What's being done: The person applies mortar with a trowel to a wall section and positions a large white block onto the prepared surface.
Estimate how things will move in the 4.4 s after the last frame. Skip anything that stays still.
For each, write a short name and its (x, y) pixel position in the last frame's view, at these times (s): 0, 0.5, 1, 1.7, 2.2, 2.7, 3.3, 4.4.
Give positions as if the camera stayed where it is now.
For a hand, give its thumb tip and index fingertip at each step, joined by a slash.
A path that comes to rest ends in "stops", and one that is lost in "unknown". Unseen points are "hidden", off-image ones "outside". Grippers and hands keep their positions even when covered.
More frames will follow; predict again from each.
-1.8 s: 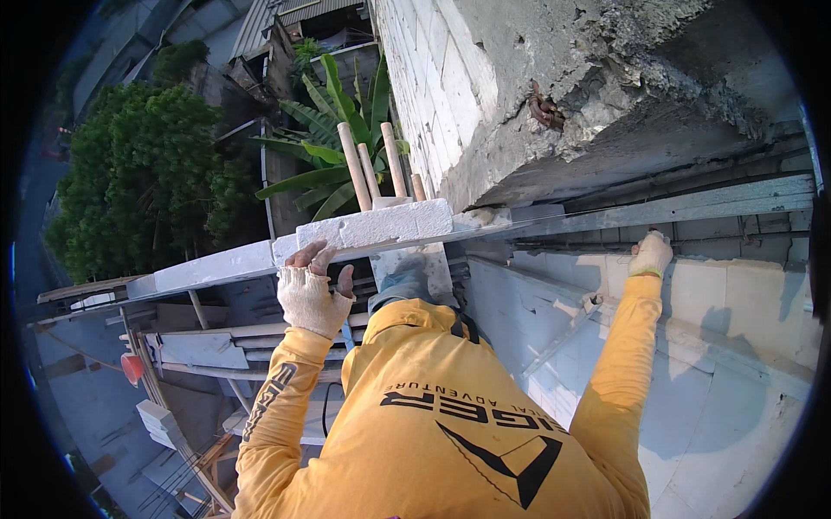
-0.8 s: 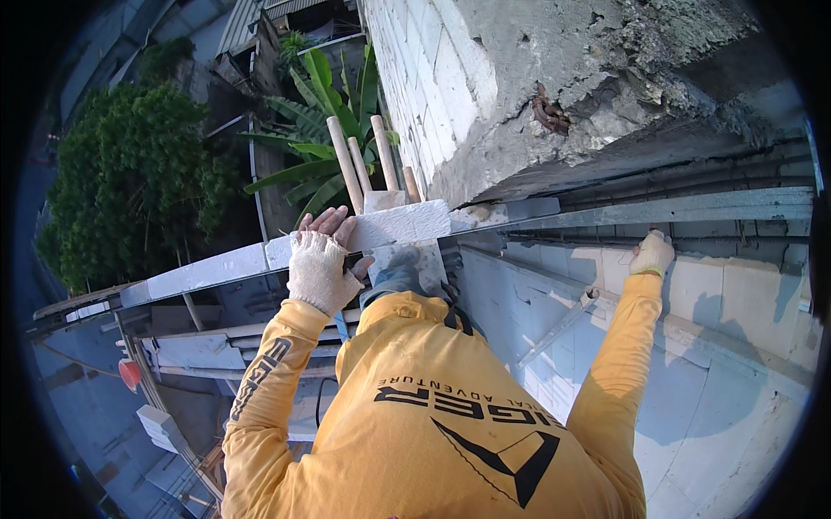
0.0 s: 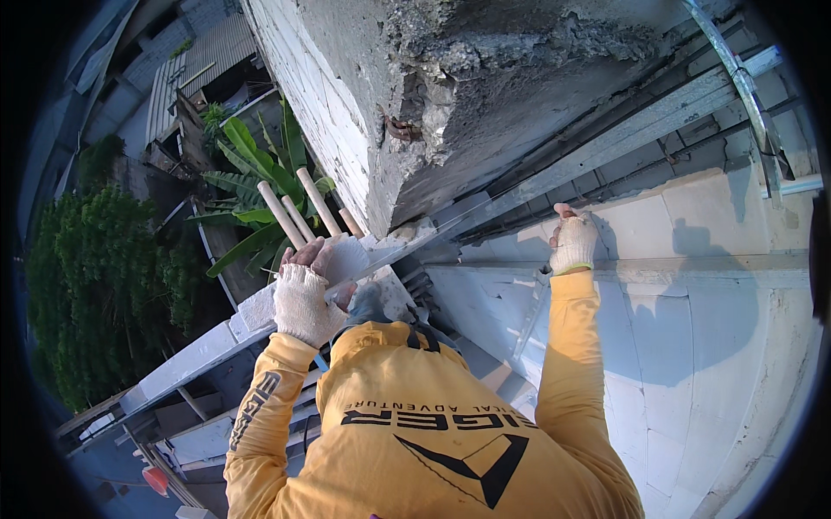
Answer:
left hand: (342, 288)/(329, 249) (510, 258)/(493, 248) (515, 170)/(518, 171) (544, 150)/(553, 154) (542, 151)/(546, 157) (533, 177)/(527, 178) (527, 154)/(524, 155) (521, 152)/(520, 156)
right hand: (564, 202)/(556, 205) (555, 199)/(544, 193) (544, 191)/(533, 189) (566, 151)/(564, 143) (565, 185)/(569, 179) (549, 211)/(551, 200) (545, 199)/(550, 190) (540, 184)/(559, 171)

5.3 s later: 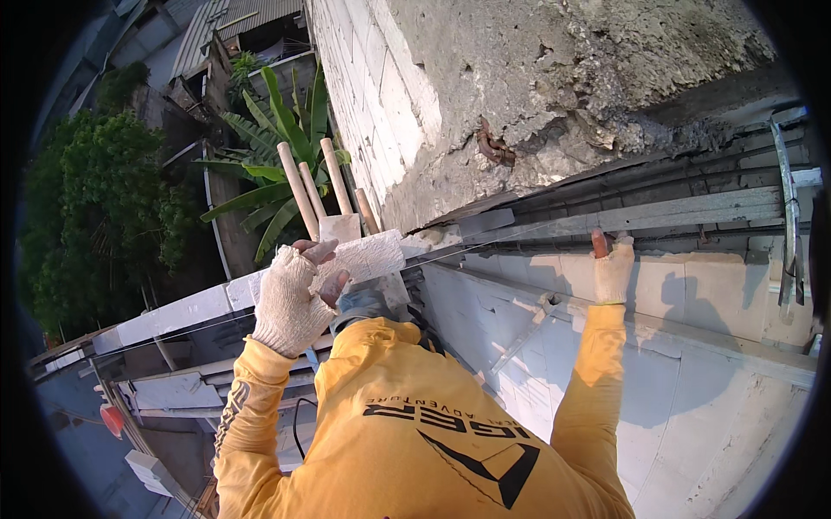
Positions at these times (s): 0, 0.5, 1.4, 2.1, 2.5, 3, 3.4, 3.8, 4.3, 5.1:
large white block: (353, 262) (353, 262) (366, 252) (362, 270) (515, 355) (461, 331) (407, 290) (406, 295) (405, 296) (416, 311)
trowel with wooden handle: (425, 408) (425, 408) (425, 408) (425, 408) (425, 408) (425, 408) (420, 398) (411, 399) (405, 392) (462, 340)
left hand: (343, 277)/(337, 244) (336, 290)/(327, 237) (310, 280)/(305, 239) (276, 304)/(248, 240) (430, 347)/(441, 309) (428, 321)/(434, 297) (415, 271)/(395, 264) (409, 284)/(402, 270) (406, 281)/(395, 266) (390, 298)/(377, 296)
right hand: (595, 230)/(608, 236) (579, 249)/(575, 247) (493, 376)/(489, 375) (482, 389)/(480, 384) (452, 407)/(451, 403) (413, 421)/(413, 426) (418, 404)/(418, 406) (401, 413)/(401, 413) (390, 393)/(385, 399) (439, 356)/(440, 358)

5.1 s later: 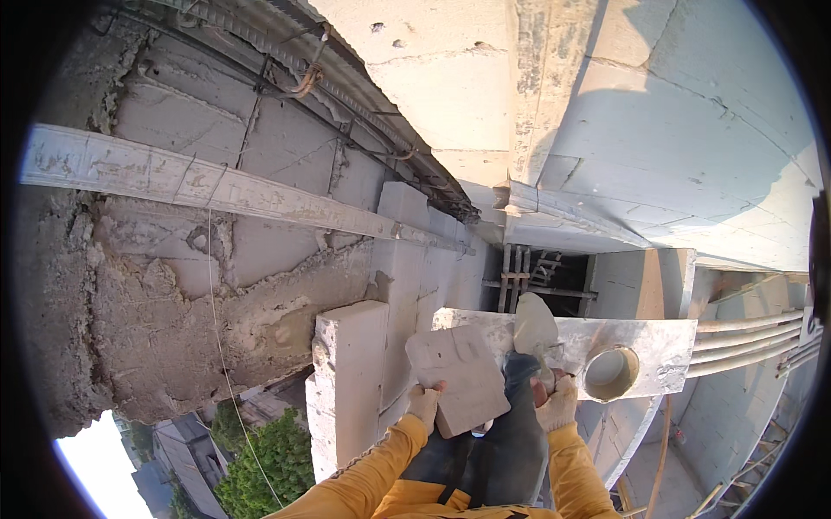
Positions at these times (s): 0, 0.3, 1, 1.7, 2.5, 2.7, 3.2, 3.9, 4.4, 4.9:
large white block: (457, 378) (451, 379) (457, 392) (459, 402) (463, 386) (467, 401) (470, 396) (463, 395) (470, 384) (435, 389)
trowel with wooden handle: (536, 337) (413, 305) (388, 264) (399, 293) (381, 404) (363, 376) (336, 330) (319, 331) (347, 351) (355, 385)
left hand: (442, 381)/(439, 385) (452, 391)/(443, 392) (453, 401)/(442, 407) (455, 406)/(445, 405) (464, 404)/(452, 402) (464, 403)/(454, 410) (463, 404)/(454, 409) (457, 401)/(451, 406) (449, 410)/(452, 408) (394, 428)/(406, 408)
right hand: (534, 379)/(544, 374) (427, 356)/(439, 347) (402, 285)/(395, 300) (422, 345)/(420, 319) (446, 401)/(424, 384) (428, 374)/(400, 353) (395, 309)/(378, 297) (378, 321)/(356, 304) (371, 405)/(367, 400) (361, 441)/(373, 437)

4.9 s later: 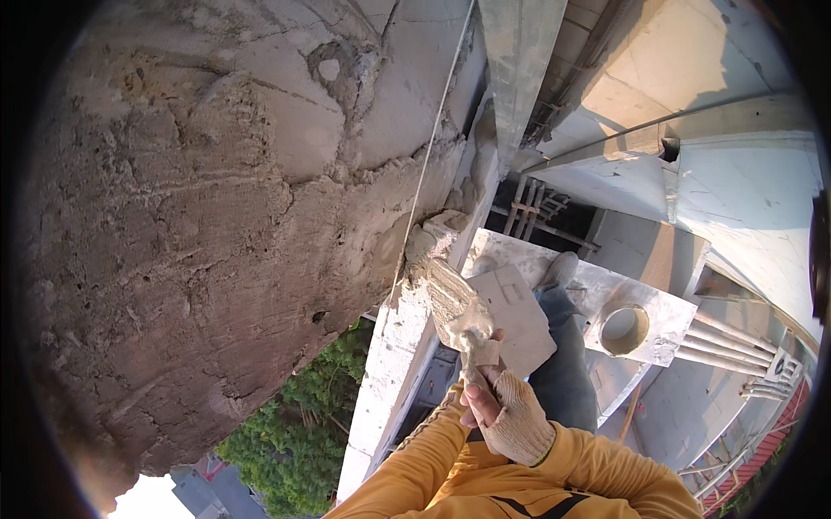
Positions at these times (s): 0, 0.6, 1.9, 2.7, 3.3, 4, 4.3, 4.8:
large white block: (512, 322) (507, 321) (487, 303) (499, 315) (501, 328) (503, 332) (498, 335) (510, 338)
trowel with wooden handle: (461, 318) (461, 336) (611, 323) (540, 248) (488, 203) (499, 227) (486, 228) (471, 237)
left hand: (463, 363)/(472, 339) (488, 332)/(486, 324) (473, 306)/(467, 306) (491, 318)/(482, 320) (499, 333)/(488, 333) stops
right hand: (466, 388)/(464, 379) (488, 398)/(485, 393) (604, 339)/(600, 343) (549, 301)/(551, 292) (493, 277)/(492, 246) (525, 284)/(526, 259) (530, 299)/(524, 260) (501, 298)/(499, 267)

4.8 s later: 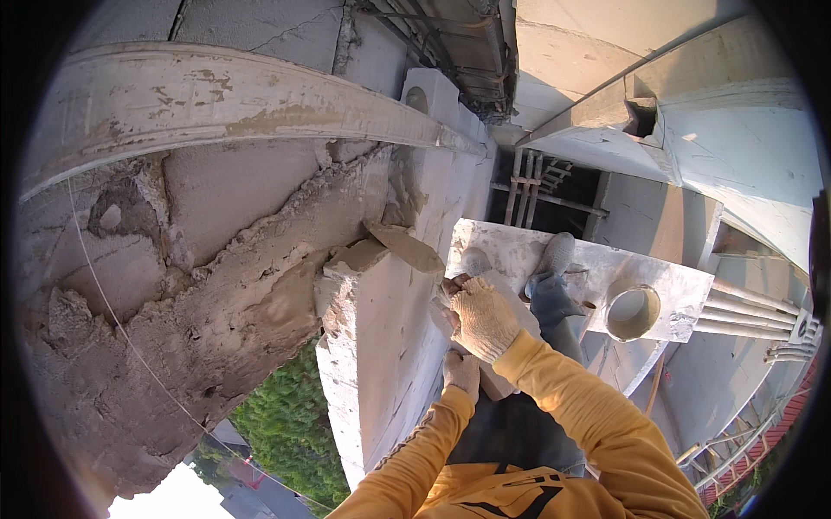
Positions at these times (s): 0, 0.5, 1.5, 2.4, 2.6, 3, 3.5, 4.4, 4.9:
large white block: (493, 344) (485, 322) (535, 368) (546, 388) (564, 360) (533, 363) (510, 337) (481, 326) (506, 340)
trowel with wooden handle: (415, 254) (634, 313) hidden hidden hidden hidden hidden hidden hidden
left hand: (476, 347)/(472, 346) (462, 335)/(458, 329) (472, 385)/(494, 355) (454, 334)/(480, 342) (417, 355)/(438, 348) (427, 355)/(450, 353) (445, 428)/(466, 381) (468, 434)/(445, 391) (478, 428)/(445, 391)
right hand: (458, 317)/(450, 283) (622, 326)/(620, 326) (618, 376)/(640, 329) (600, 430)/(646, 366) (598, 395)/(659, 319) (594, 395)/(631, 329) (620, 316)/(598, 278) (585, 297)/(570, 273) (584, 359)/(585, 291)

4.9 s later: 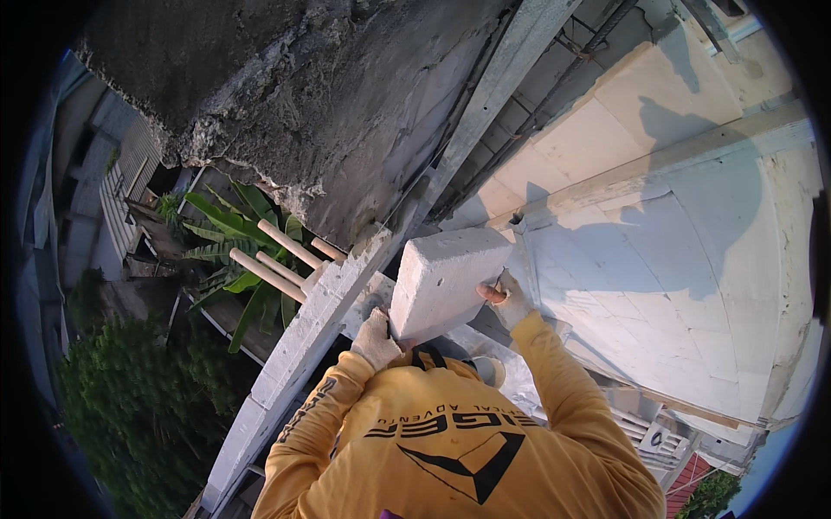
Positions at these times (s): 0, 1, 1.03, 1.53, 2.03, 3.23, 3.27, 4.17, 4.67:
large white block: (448, 279) (402, 252) (399, 251) (396, 227) (396, 207) (381, 212) (378, 212) (408, 175) (411, 167)
left hand: (412, 341)/(395, 317) (364, 293)/(393, 290) (363, 291)/(393, 288) (398, 284)/(362, 256) (390, 260)/(363, 240) (384, 249)/(357, 237) (382, 249)/(356, 237) (403, 221)/(375, 207) (406, 218)/(379, 198)
right hand: (483, 284)/(483, 269) (429, 266)/(392, 251) (428, 263)/(391, 247) (416, 229)/(388, 216) (442, 202)/(435, 184) (409, 179)/(413, 166) (407, 174)/(415, 161) (460, 115)/(447, 116) (461, 122)/(449, 123)

